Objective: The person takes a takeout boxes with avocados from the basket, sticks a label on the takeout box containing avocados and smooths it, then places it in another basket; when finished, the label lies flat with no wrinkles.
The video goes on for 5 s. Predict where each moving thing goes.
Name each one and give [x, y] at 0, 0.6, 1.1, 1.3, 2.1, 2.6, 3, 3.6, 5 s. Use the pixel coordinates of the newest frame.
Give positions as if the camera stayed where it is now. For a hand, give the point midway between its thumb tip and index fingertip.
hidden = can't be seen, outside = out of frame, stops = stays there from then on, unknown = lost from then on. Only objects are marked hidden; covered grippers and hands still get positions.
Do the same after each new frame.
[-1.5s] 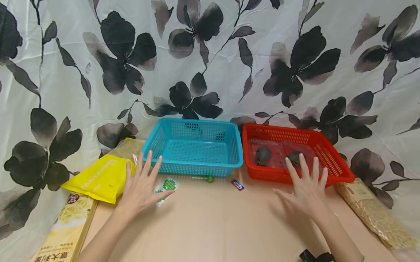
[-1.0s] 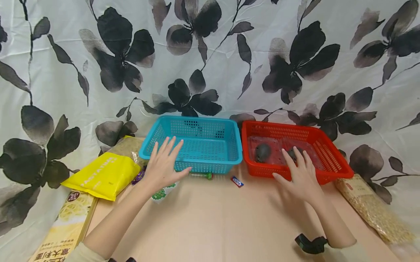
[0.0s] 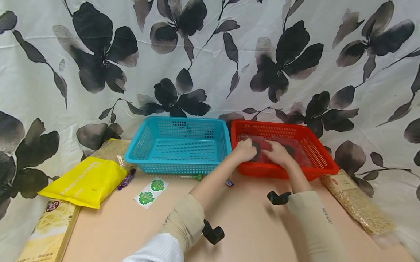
clear takeout box with avocado: [256, 150] [256, 149] [264, 144] [267, 139] [215, 193] [201, 203] stops
round green label sticker: [157, 186] [157, 186] [157, 186] [157, 186] [157, 186] [157, 186] [157, 186] [157, 186] [147, 185]
left hand: [252, 143] [255, 151] [258, 145] [257, 139] [198, 199] [186, 208] [185, 205] [146, 188] [142, 190]
right hand: [263, 145] [265, 147] [277, 136] [282, 130] [236, 193] [219, 200] [219, 198] [224, 198] [222, 200]

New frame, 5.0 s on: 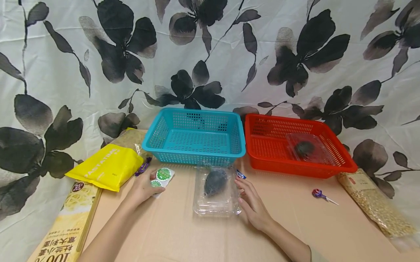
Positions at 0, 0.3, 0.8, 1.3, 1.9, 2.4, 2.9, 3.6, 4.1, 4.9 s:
white label backing sheet: [161, 179] [161, 181] [159, 180] [182, 174] [202, 178] [203, 180] [207, 177] [185, 169] [171, 178] [167, 178]
round green label sticker: [163, 174] [164, 175] [165, 174] [191, 169] [212, 176] [215, 179] [217, 176] [219, 172] [220, 173] [217, 177]
round green label sticker: [157, 184] [157, 188] [153, 185] [176, 177] [192, 181] [194, 184] [197, 178] [176, 170] [163, 180] [163, 180]
left hand: [158, 179] [153, 180] [151, 179] [176, 174] [194, 180] [198, 180] [189, 171] [168, 164] [154, 174] [199, 175]
right hand: [237, 192] [237, 192] [236, 192] [229, 183] [225, 173] [219, 177] [222, 175] [224, 172] [226, 171] [220, 174]

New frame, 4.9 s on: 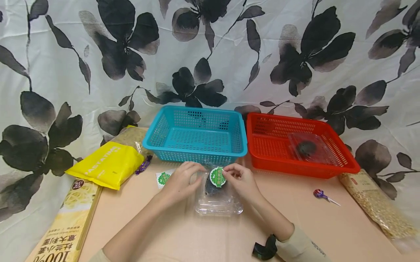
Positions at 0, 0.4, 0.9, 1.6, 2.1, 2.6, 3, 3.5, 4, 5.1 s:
clear takeout box with avocado: [217, 191] [217, 191] [217, 191] [217, 191] [217, 191] [217, 191] [217, 191] [217, 192] [211, 172] [183, 138]
round green label sticker: [219, 177] [218, 180] [218, 180] [218, 180] [219, 180] [219, 180] [219, 180] [217, 182] [211, 165] [181, 134]
left hand: [201, 174] [208, 180] [210, 186] [212, 187] [216, 189] [211, 189] [202, 171] [196, 177] [184, 158] [170, 134]
right hand: [222, 173] [222, 175] [223, 176] [222, 178] [219, 186] [225, 188] [236, 173] [235, 179] [231, 159] [192, 137]

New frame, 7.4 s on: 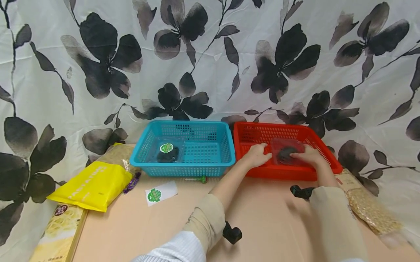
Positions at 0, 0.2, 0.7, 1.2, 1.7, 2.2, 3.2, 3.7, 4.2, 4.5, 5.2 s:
clear takeout box with avocado: [288, 153] [281, 151] [272, 152] [266, 141] [239, 149] [211, 195] [209, 202] stops
white label backing sheet: [161, 193] [161, 193] [161, 193] [161, 193] [161, 193] [161, 193] [161, 193] [161, 193] [159, 193] [159, 194] [180, 183]
round green label sticker: [154, 195] [154, 195] [154, 195] [154, 195] [154, 195] [154, 195] [154, 195] [154, 195] [153, 194] [153, 195] [180, 183]
left hand: [270, 150] [269, 150] [266, 153] [259, 136] [226, 151] [193, 204] [186, 205] [147, 190] [146, 191] [145, 190] [171, 179]
right hand: [296, 151] [288, 151] [277, 150] [277, 134] [257, 146] [229, 193] [229, 197] [234, 193] [231, 195] [230, 195] [217, 197]

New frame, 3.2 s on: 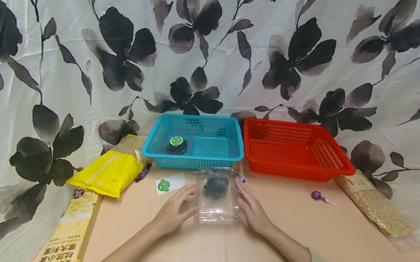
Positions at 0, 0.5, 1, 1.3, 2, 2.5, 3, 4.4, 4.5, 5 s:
white label backing sheet: [171, 183] [171, 183] [169, 183] [170, 184] [189, 169] [205, 171] [207, 171] [167, 192] [167, 192] [164, 188]
round green label sticker: [164, 186] [164, 186] [163, 185] [162, 186] [188, 175] [215, 180] [214, 181] [223, 181] stops
left hand: [195, 197] [157, 181] [157, 182] [156, 181] [181, 170] [209, 176] [206, 170] [151, 188] [151, 187] [187, 174]
right hand: [237, 191] [242, 188] [239, 189] [238, 189] [226, 190] [222, 178] [222, 181] [230, 179] stops

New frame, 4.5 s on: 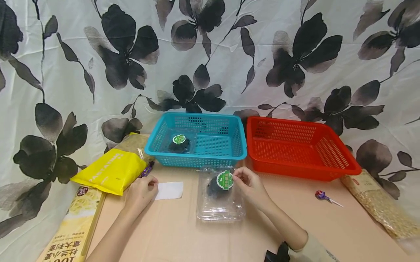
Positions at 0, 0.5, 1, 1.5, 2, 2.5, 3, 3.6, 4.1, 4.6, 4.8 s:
round green label sticker: [225, 180] [224, 179] [223, 179] [220, 184] [220, 185] [220, 185] [220, 185] [219, 186] stops
left hand: [154, 185] [189, 172] [217, 173] [216, 177] [216, 179] [216, 180] [214, 182] [216, 198] [207, 188] [197, 189] [198, 192]
right hand: [232, 178] [231, 177] [228, 176] [225, 179] [225, 182] [225, 183] [223, 185] [224, 194] [232, 185] [241, 181] [240, 182]

